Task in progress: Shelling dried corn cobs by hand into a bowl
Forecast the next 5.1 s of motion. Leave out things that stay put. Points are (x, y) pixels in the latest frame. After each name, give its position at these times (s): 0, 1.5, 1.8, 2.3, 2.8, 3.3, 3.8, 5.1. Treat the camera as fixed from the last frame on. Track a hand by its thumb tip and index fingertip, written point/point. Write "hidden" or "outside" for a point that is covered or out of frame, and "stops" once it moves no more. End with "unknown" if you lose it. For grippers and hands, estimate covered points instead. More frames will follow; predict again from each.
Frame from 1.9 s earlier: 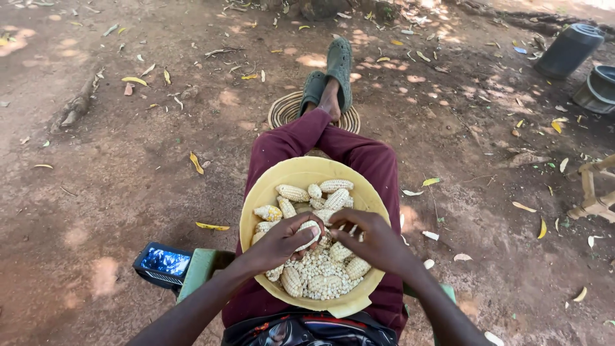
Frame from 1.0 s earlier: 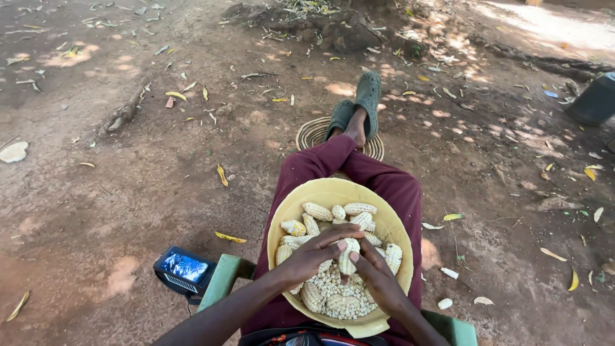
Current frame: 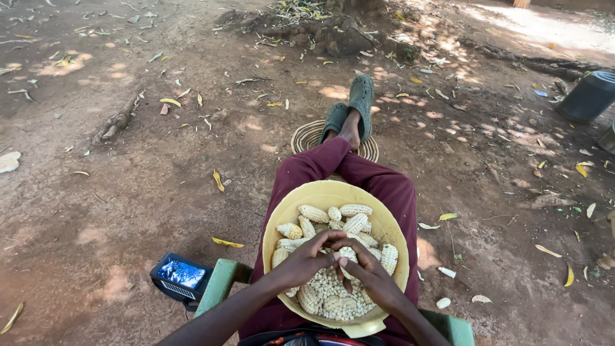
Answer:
small white dried corn cob: (349, 261) (357, 268) (357, 269) (355, 271) (354, 270) (357, 269) (358, 270) (354, 264)
left hand: (341, 255)/(348, 233) (343, 255)/(347, 236) (344, 253)/(346, 234) (341, 254)/(346, 236) (342, 254)/(345, 235) (342, 256)/(347, 239) (343, 255)/(345, 237) (349, 263)/(352, 245)
right hand: (339, 258)/(330, 250) (343, 255)/(347, 262) (343, 253)/(342, 252) (341, 261)/(340, 257) (348, 259)/(336, 251) (344, 259)/(339, 251) (344, 253)/(340, 248) (356, 246)/(343, 243)

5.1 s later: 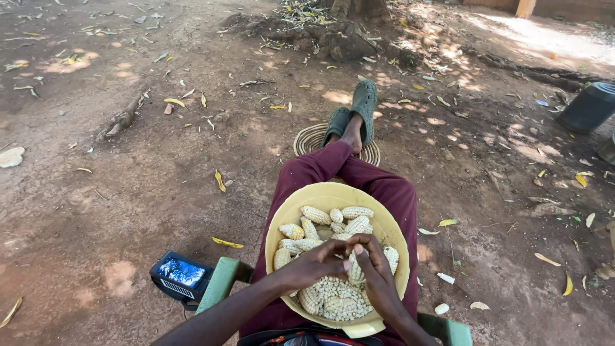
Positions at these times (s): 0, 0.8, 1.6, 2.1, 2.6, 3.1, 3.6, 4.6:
small white dried corn cob: (357, 265) (337, 264) (327, 244) (324, 249) (326, 247) (327, 247) (324, 244) (339, 258)
left hand: (352, 264)/(355, 246) (343, 262)/(359, 248) (333, 236)/(347, 234) (337, 243)/(339, 246) (334, 246)/(342, 242) (332, 237)/(346, 236) (344, 252)/(340, 240) (345, 246)/(359, 231)
right hand: (359, 248)/(346, 244) (348, 254)/(335, 248) (360, 248)/(350, 244) (355, 250)/(346, 249) (355, 250)/(346, 249) (354, 251)/(345, 250) (353, 252)/(345, 250) (338, 262)/(333, 235)

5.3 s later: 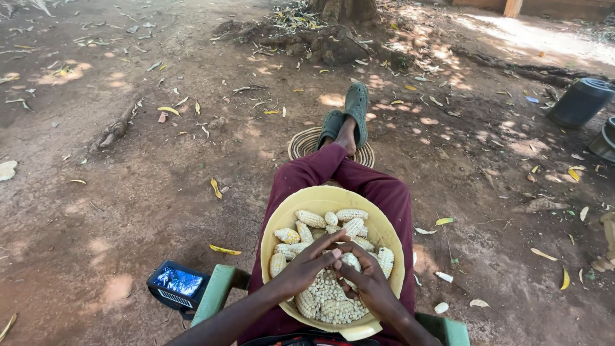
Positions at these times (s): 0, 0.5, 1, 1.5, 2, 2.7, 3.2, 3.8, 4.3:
right hand: (336, 262)/(332, 255) (339, 256)/(340, 261) (339, 261)/(340, 257) (339, 261)/(339, 257) (339, 261)/(340, 258) (337, 259)/(338, 260) (341, 258)/(336, 240) stops

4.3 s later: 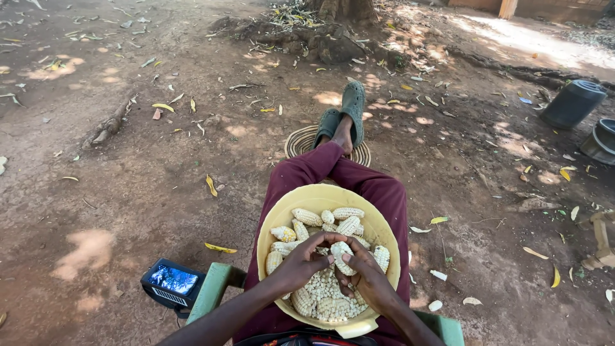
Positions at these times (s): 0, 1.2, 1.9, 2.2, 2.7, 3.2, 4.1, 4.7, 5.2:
small white dried corn cob: (343, 258) (315, 237) (309, 245) (315, 245) (315, 246) (312, 243) (314, 244) (332, 253) (338, 260)
left hand: (336, 257)/(345, 238) (318, 232)/(326, 223) (331, 244)/(319, 243) (322, 237)/(330, 235) (323, 243)/(329, 231) (325, 239)/(325, 234) (327, 246)/(329, 237) (332, 244)/(348, 236) (335, 254)/(351, 240)
right hand: (341, 256)/(330, 239) (334, 258)/(327, 276) (333, 259)/(328, 273) (332, 259)/(327, 274) (333, 259)/(327, 273) (332, 259)/(328, 274) (331, 261)/(327, 274) (335, 263)/(326, 244) (341, 265)/(333, 239)

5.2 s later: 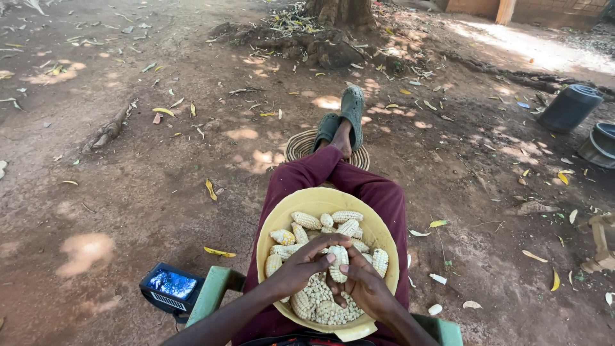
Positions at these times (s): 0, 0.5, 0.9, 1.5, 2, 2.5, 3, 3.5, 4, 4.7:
left hand: (334, 257)/(350, 243) (335, 255)/(350, 242) (337, 259)/(350, 245) (335, 261)/(349, 245) (329, 251)/(342, 241) (336, 258)/(346, 246) (332, 251)/(335, 245) (336, 257)/(335, 249) (335, 255)/(342, 242) (336, 253)/(341, 244)
right hand: (340, 268)/(332, 242) (334, 265)/(329, 246) (333, 265)/(330, 242) (331, 266)/(327, 244) (336, 272)/(332, 236) (340, 258)/(328, 243) (343, 255)/(325, 240) (349, 248)/(329, 242) (344, 253)/(333, 273) (344, 252)/(324, 259)

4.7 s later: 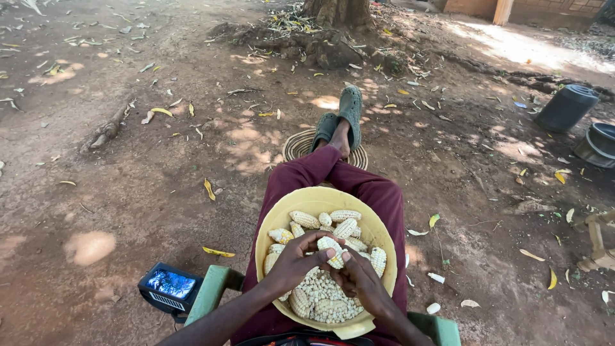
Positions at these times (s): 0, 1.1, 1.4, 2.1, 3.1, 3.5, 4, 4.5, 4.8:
small white dried corn cob: (332, 252) (335, 260) (335, 258) (320, 260) (310, 250) (315, 245) (316, 242) (314, 248) (317, 253)
left hand: (335, 251)/(340, 243) (343, 266)/(338, 252) (342, 265)/(340, 246) (332, 254)/(340, 250) (322, 249)/(325, 246) (322, 243)/(331, 233) (332, 245)/(331, 235) (330, 247)/(331, 243) (330, 249)/(331, 253)
right hand: (343, 251)/(323, 258) (344, 251)/(351, 278) (350, 244)/(336, 258) (342, 250)/(338, 248) (333, 259)/(329, 260) (335, 260)/(332, 253) unknown

